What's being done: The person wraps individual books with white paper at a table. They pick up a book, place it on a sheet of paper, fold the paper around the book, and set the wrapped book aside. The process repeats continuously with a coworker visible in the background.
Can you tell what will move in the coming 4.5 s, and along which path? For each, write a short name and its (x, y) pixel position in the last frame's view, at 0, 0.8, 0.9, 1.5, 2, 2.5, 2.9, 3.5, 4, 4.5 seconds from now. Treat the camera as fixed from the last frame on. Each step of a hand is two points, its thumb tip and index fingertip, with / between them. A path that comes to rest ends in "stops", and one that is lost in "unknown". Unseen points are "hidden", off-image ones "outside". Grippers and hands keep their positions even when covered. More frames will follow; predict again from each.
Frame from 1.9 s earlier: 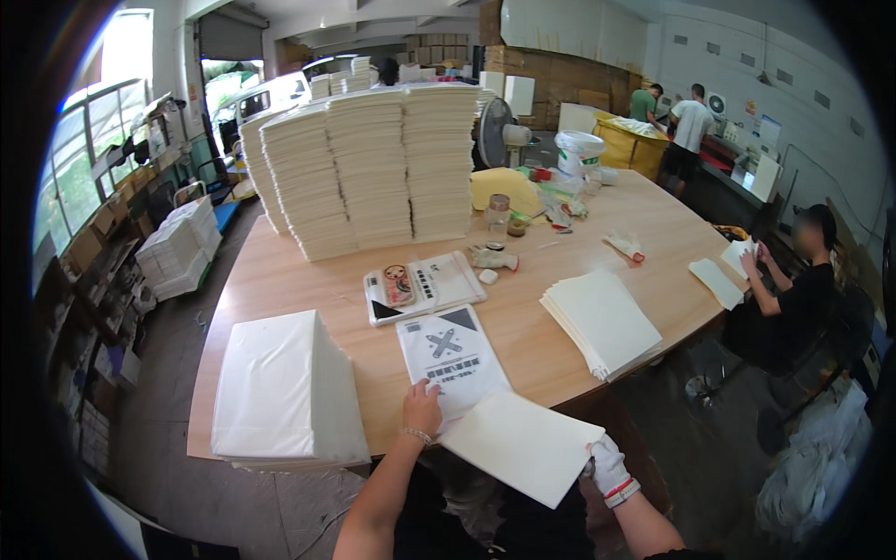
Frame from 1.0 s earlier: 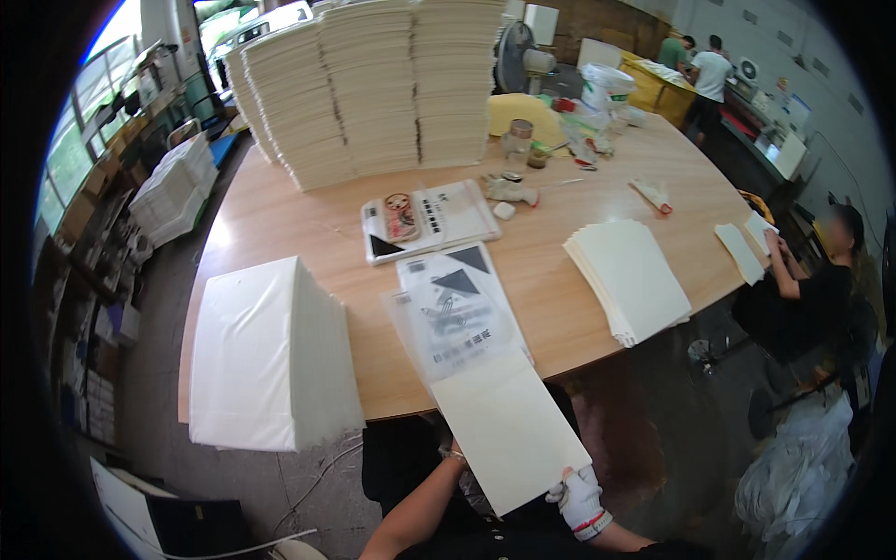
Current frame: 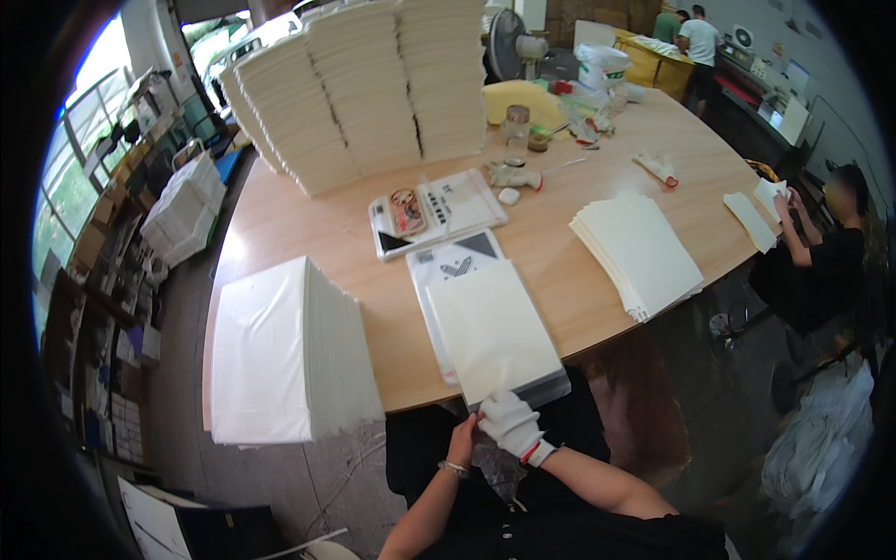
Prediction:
white paper sheet: (493, 332) (490, 334) (492, 335) (494, 345) (254, 343) (262, 356) stops
clear printed plastic sleeve: (493, 335) (490, 338) (492, 339) (494, 345) (254, 343) (262, 356) stops
white paper sheet: (644, 252) (644, 252) (644, 252) (644, 252) (644, 252) (644, 252) (644, 252) (621, 289) (544, 377) (539, 402)
left hand: (472, 415)/(486, 416) (463, 420)/(468, 412) (464, 422)/(467, 417) (458, 399)/(460, 399) (200, 408)/(190, 381) (198, 441)/(177, 422) (430, 428)/(432, 424) (454, 335)/(456, 334) (450, 339)/(456, 341) (529, 390)/(527, 378)
right hand: (485, 418)/(489, 414) (561, 384)/(559, 381) (563, 386)/(560, 384) (552, 378)/(554, 367) (328, 388)/(317, 380) (533, 352)/(528, 365) (686, 300)/(675, 302) (672, 330)/(668, 310) (596, 411)/(590, 404) (579, 461)/(578, 459)

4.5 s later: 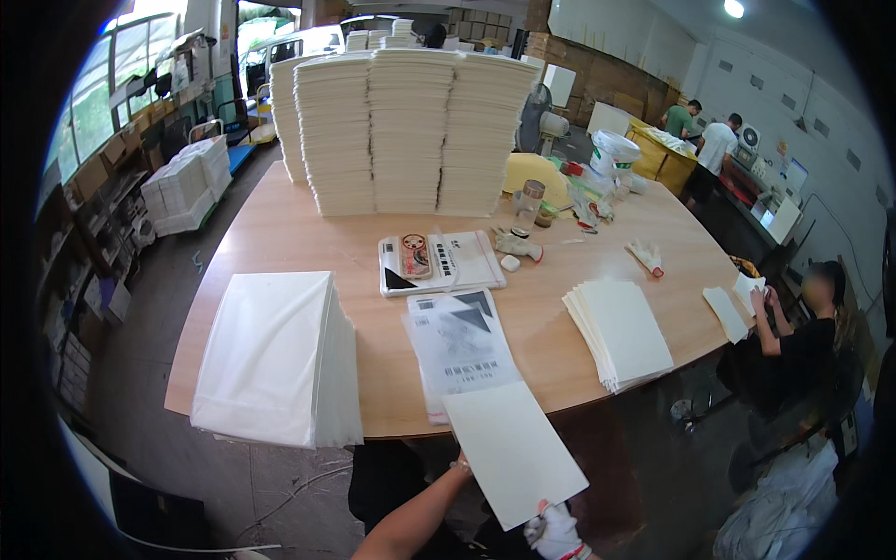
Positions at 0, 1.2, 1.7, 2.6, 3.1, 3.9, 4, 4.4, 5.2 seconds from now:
white paper sheet: (514, 451) (472, 383) (474, 383) (462, 385) (262, 351) stops
clear printed plastic sleeve: (463, 350) (477, 387) (484, 385) (463, 387) (258, 356) stops
white paper sheet: (626, 330) (626, 330) (626, 330) (626, 330) (626, 330) (626, 330) (626, 330) (628, 330) (513, 449)
left hand: (497, 443)/(496, 432) (431, 455)/(442, 456) (436, 460)/(439, 453) (426, 441)/(414, 420) (207, 396)/(202, 366) (350, 477)/(355, 478) (378, 473)/(379, 467) (418, 462)/(419, 452) (435, 380)/(434, 374)
right hand: (544, 509)/(543, 508) (640, 434)/(644, 433) (528, 443)/(528, 438) (500, 447)/(498, 429) (320, 396)/(313, 393) (638, 400)/(632, 396) (642, 389)/(637, 385) (644, 377)/(641, 379) (573, 463)/(565, 459)

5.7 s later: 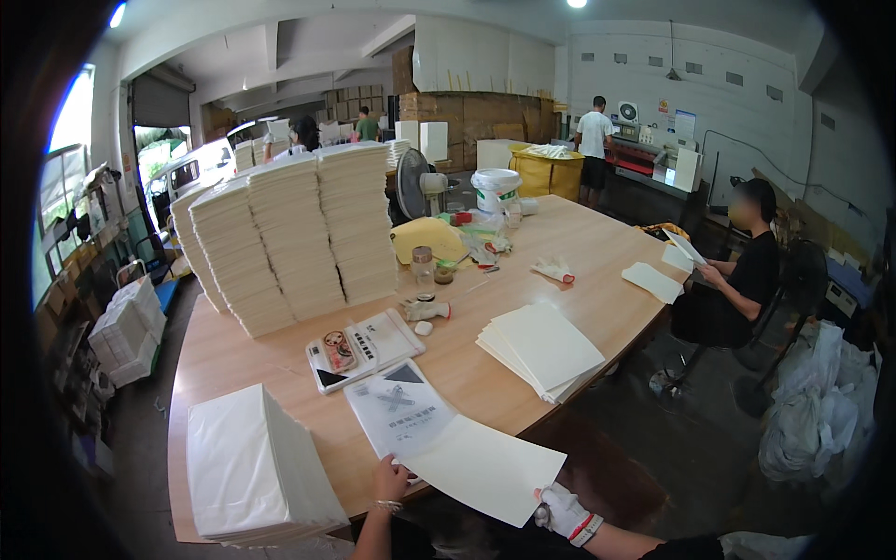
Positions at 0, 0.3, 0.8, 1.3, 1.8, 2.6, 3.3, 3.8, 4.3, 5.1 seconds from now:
white paper sheet: (483, 468) (480, 490) (426, 423) (422, 415) (453, 449) (464, 459) (461, 471) (433, 444) (432, 451) (426, 449)
clear printed plastic sleeve: (400, 413) (395, 423) (396, 413) (396, 413) (410, 416) (412, 424) (411, 419) (437, 449) (435, 455) (425, 450)
left hand: (403, 466)/(396, 456) (453, 492)/(438, 479) (462, 510)/(466, 505) (420, 478)/(414, 467) (430, 509)/(428, 502) (440, 488)/(450, 486) (480, 510)/(478, 504) (437, 518)/(447, 516) (424, 522)/(441, 521) (415, 508)/(411, 513)
right hand: (536, 493)/(534, 495) (533, 520)/(532, 521) (473, 479)/(468, 477) (480, 421)/(484, 427) (490, 487)/(483, 491) (509, 496)/(504, 494) (505, 508)/(498, 504) (465, 512)/(466, 511) (559, 435)/(554, 438) (489, 464)/(497, 464)

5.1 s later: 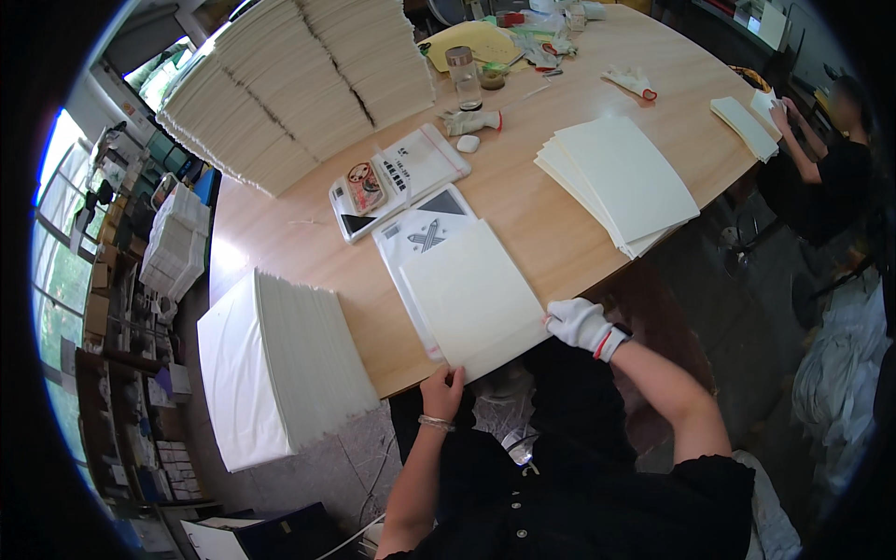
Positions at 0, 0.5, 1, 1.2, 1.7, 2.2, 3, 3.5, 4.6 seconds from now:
white paper sheet: (473, 298) (477, 323) (233, 377) (246, 366) (242, 373) stops
clear printed plastic sleeve: (473, 298) (477, 323) (233, 377) (246, 366) (242, 373) stops
white paper sheet: (627, 179) (627, 179) (627, 179) (627, 179) (627, 179) (623, 178) (560, 331) (536, 340) (480, 293)
clear printed plastic sleeve: hidden (437, 272) (437, 272) (437, 272) (437, 272) (437, 272) (443, 263) (437, 269) (480, 298)
left hand: (459, 371)/(454, 376) (450, 373)/(447, 363) (216, 439)/(209, 415) (227, 427)/(222, 407) (359, 447)/(361, 439) (451, 359)/(455, 351) (446, 307)/(446, 302) (442, 312)/(446, 308) (487, 381)/(492, 369)
right hand: (545, 321)/(555, 321) (547, 348)/(544, 331) (296, 400)/(291, 396) (298, 389)/(305, 395) (686, 231)/(684, 231) (680, 221)/(682, 224) (656, 302)/(645, 286) (617, 349)/(608, 333) (521, 377)/(517, 373)

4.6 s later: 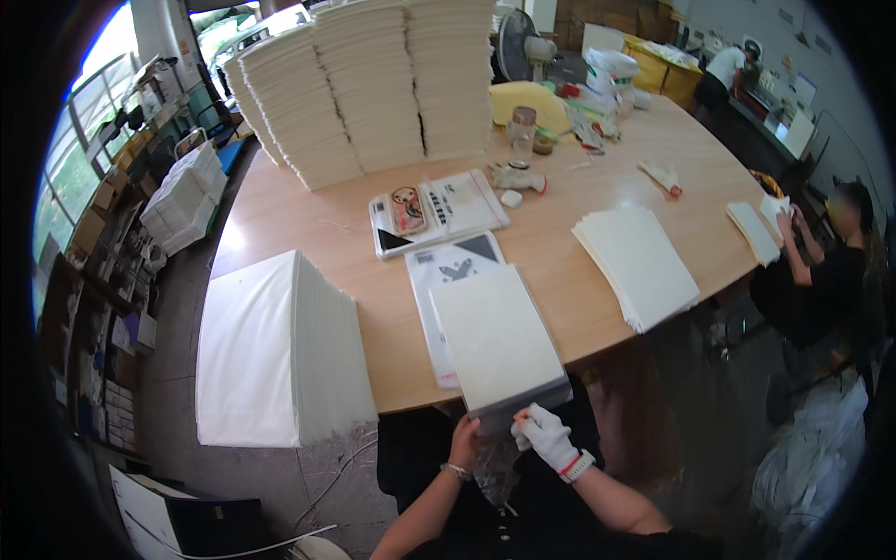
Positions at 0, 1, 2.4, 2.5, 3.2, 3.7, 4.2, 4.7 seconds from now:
white paper sheet: (497, 336) (494, 339) (497, 344) (499, 351) (251, 336) (249, 345) stops
clear printed plastic sleeve: (498, 340) (494, 342) (496, 344) (498, 351) (250, 336) (249, 345) stops
left hand: (481, 421)/(485, 410) (462, 419)/(479, 420) (445, 396)/(452, 402) (451, 396)/(456, 398) (201, 395)/(196, 375) (349, 464)/(353, 461) (469, 378)/(471, 365) (458, 347)/(459, 344)
right hand: (520, 421)/(515, 417) (478, 429)/(483, 423) (549, 375)/(551, 373) (548, 385)/(553, 377) (311, 380)/(322, 395) (671, 330)/(670, 326) (683, 315)/(673, 314) (679, 325)/(675, 312)

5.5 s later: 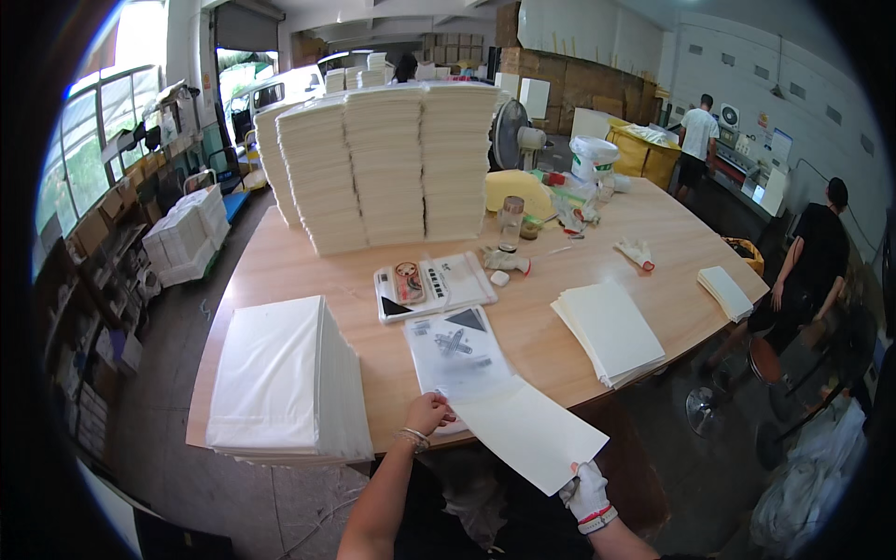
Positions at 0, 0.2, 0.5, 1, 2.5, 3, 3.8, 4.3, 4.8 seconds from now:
white paper sheet: (529, 433) (531, 439) (528, 447) (495, 399) (476, 401) (475, 399) (262, 374) stops
clear printed plastic sleeve: (459, 363) (461, 361) (458, 363) (496, 401) (478, 400) (476, 399) (262, 374) stops
left hand: (447, 403)/(446, 403) (458, 419)/(439, 398) (502, 438)/(489, 421) (511, 479)/(510, 473) (445, 451)/(440, 461) (448, 441)/(439, 426) (177, 459)/(161, 443) (442, 460)/(441, 447) (445, 403)/(445, 402)
right hand: (575, 462)/(572, 455) (579, 469)/(575, 462) (571, 481)/(564, 478) (529, 446)/(518, 443) (532, 429)/(540, 432) (518, 450)/(513, 438) (526, 401)/(516, 404) (643, 374)/(634, 375) (648, 361)/(646, 360)

